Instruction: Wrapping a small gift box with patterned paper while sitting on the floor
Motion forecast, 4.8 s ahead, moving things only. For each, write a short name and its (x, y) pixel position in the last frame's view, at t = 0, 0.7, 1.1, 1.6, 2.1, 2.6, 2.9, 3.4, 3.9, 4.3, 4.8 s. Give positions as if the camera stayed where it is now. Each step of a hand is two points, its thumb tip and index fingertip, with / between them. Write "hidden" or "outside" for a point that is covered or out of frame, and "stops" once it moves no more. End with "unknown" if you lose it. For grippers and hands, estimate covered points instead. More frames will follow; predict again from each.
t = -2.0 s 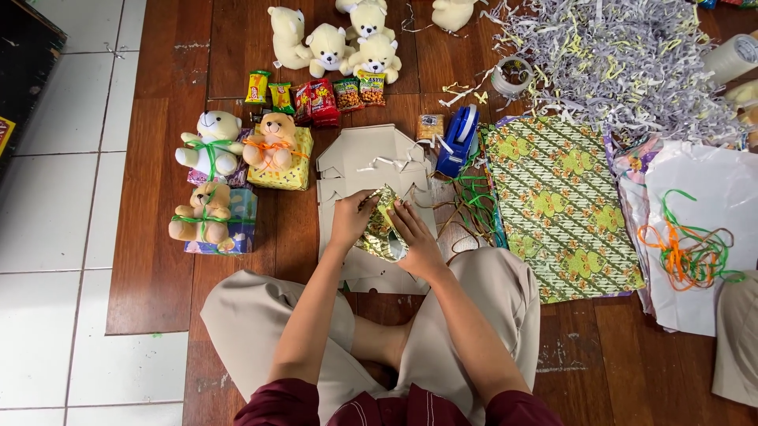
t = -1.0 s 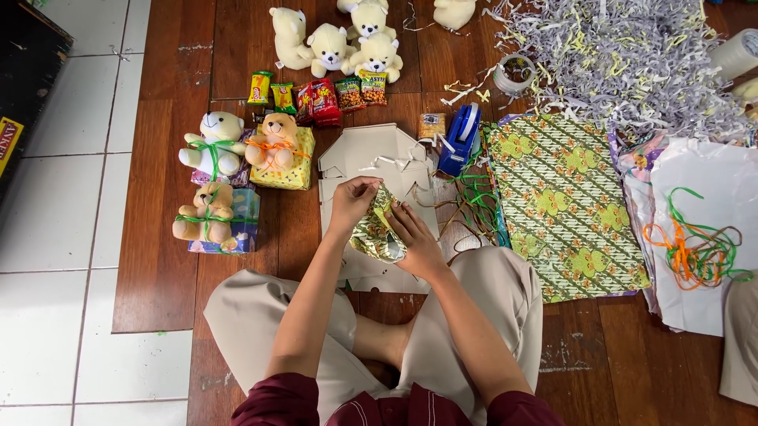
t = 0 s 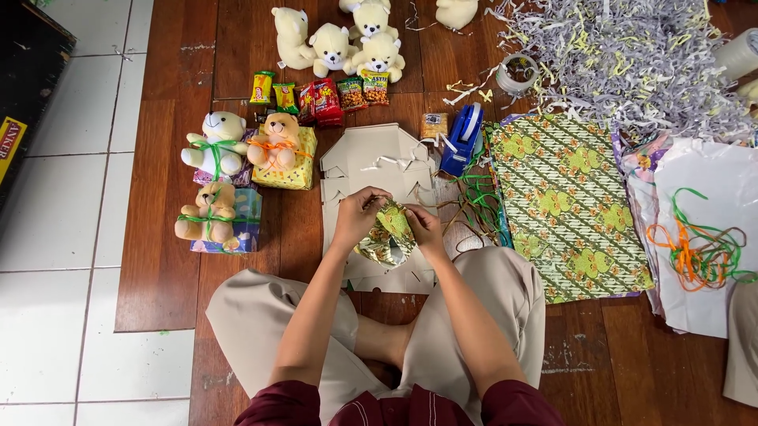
left hand: (382, 201)/(390, 197) (344, 208)/(346, 230) (388, 264)/(382, 241) (382, 251)/(385, 240) (379, 242)/(378, 235) (375, 235)/(365, 235) (376, 235)/(367, 234) (375, 233)/(370, 234) (379, 244)/(361, 238) (371, 236)/(365, 228) (367, 233)/(364, 229)
right hand: (407, 213)/(400, 207) (411, 210)/(403, 207) (430, 208)/(425, 189) (412, 253)/(396, 234) (396, 239)/(397, 234) (392, 237)/(403, 230) (399, 234)/(405, 230) (399, 226)/(403, 229) (400, 226)/(406, 225) (407, 220)/(410, 213) (410, 236)/(417, 230)

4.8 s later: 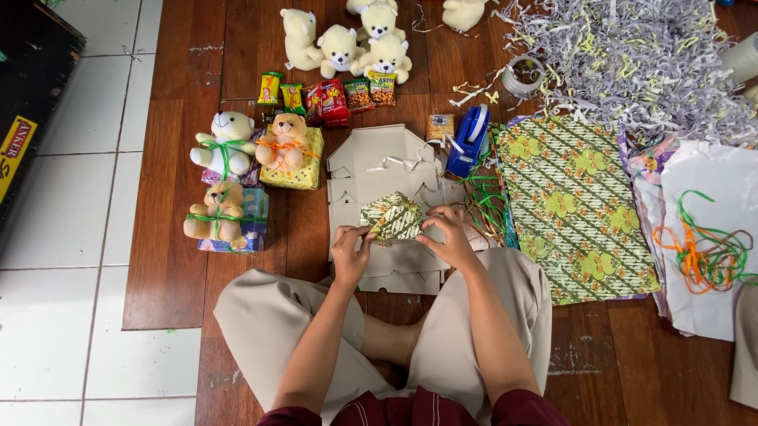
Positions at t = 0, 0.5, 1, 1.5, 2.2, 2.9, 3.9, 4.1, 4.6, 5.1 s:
gift box wrapped in green floral paper: (392, 219) (391, 218) (393, 221) (396, 228) (397, 236) (398, 244) (395, 230) stops
left hand: (373, 232)/(370, 228) (374, 233)/(372, 228) (377, 234)/(378, 235) (381, 245)/(384, 245) (372, 229)/(376, 222) (378, 233)/(379, 230) (391, 250)/(381, 242) (384, 243)/(378, 241) (379, 233)/(377, 237) (378, 233)/(377, 238)
right hand: (415, 235)/(423, 230) (416, 232)/(421, 234) (413, 226)/(420, 233) (429, 217)/(424, 202) (417, 218)/(416, 217) (413, 225)/(415, 222) (416, 214)/(417, 205) (427, 219)/(421, 219) (408, 228)/(418, 235) (404, 233)/(413, 207)

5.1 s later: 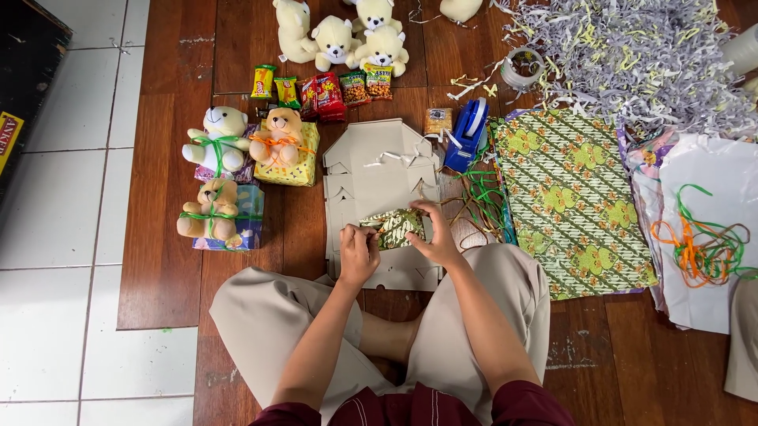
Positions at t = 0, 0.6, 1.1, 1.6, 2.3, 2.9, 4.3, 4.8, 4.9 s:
left hand: (375, 230)/(375, 235) (394, 250)/(385, 226) (381, 247)/(386, 231) (369, 237)/(386, 232) (370, 236)/(385, 232) (370, 237)/(385, 230) (372, 236)/(370, 221) stops
right hand: (403, 230)/(411, 204) (400, 247)/(401, 227) (403, 240)/(398, 231) (413, 226)/(399, 227) (418, 219)/(410, 215) (417, 221)/(407, 219) (397, 235)/(385, 240) (411, 223)/(402, 215) (411, 223)/(402, 216)

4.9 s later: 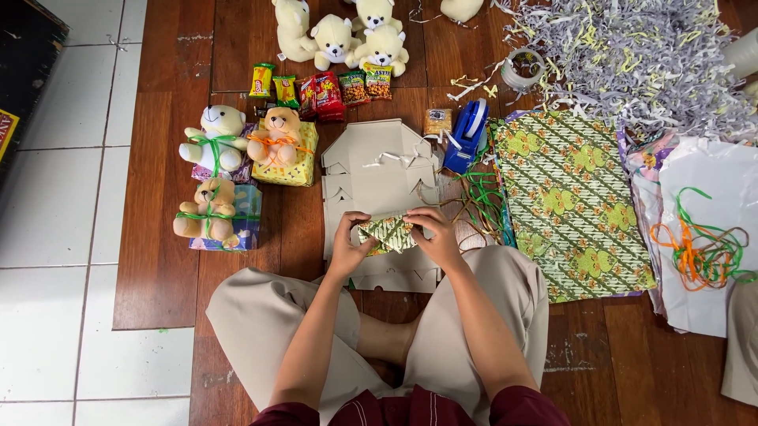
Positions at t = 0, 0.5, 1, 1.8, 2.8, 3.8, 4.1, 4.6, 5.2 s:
gift box wrapped in green floral paper: (386, 234) (387, 233) (388, 234) (389, 231) (386, 220) stops
left hand: (375, 239)/(368, 218) (361, 231)/(367, 223) (362, 229)/(368, 226) (374, 234)/(385, 225) (385, 234)/(389, 225) (383, 229)/(389, 229) (382, 228)/(390, 229) (385, 233)/(391, 229) (388, 229)/(384, 231)
right hand: (411, 225)/(402, 218) (409, 224)/(403, 217) (409, 225)/(403, 219) (399, 245)/(391, 226) (400, 224)/(387, 226) (401, 235)/(392, 234) (389, 235)/(391, 232) (389, 229)/(392, 230) (397, 234)/(403, 230)

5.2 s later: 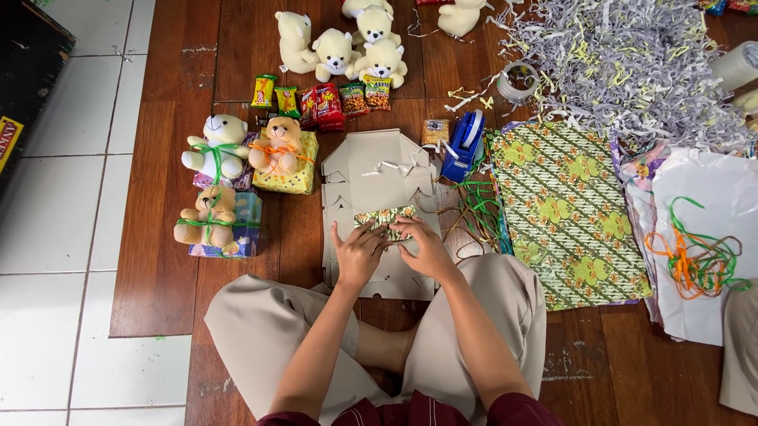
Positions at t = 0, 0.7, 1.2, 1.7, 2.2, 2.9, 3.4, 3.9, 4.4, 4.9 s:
right hand: (397, 243)/(403, 239) (466, 157)/(468, 161) (471, 155)/(470, 157) (460, 172)/(464, 172) (445, 197)/(444, 199) (397, 246)/(396, 245) (396, 255)/(416, 234) (394, 245)/(420, 229) stops

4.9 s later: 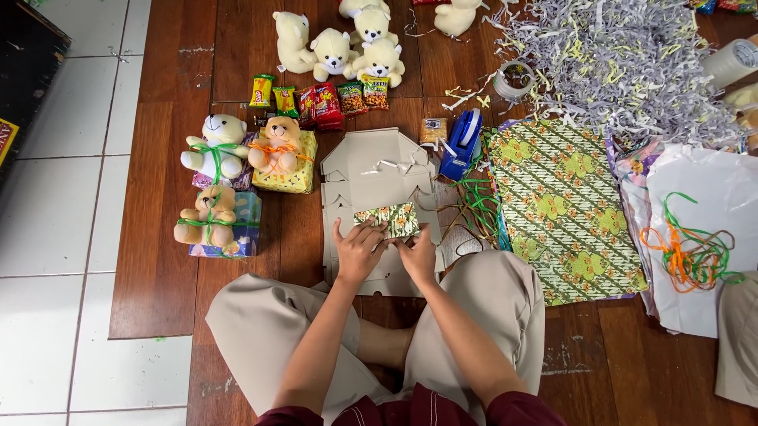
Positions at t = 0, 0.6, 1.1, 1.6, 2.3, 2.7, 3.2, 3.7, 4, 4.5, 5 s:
gift box wrapped in green floral paper: (386, 222) (368, 221) (358, 223) (372, 224) (374, 222) (371, 219) (380, 229) (386, 239) (382, 235) (385, 238) (382, 245)
left hand: (388, 236)/(383, 238) (368, 236)/(342, 213) (337, 222)/(314, 222) (333, 217)/(334, 228) (329, 217)/(342, 225) (324, 218)/(340, 226) (334, 221)/(346, 232) (341, 222)/(354, 234) stops
right hand: (392, 239)/(417, 227) (395, 249)/(398, 233) (397, 237)/(400, 222) (419, 217)/(426, 221) (407, 230)/(419, 204) (418, 232)/(429, 233) (434, 242)/(434, 249) (424, 211)/(429, 221) (426, 222)/(417, 228) (439, 228)/(432, 202) (443, 227)/(426, 212)

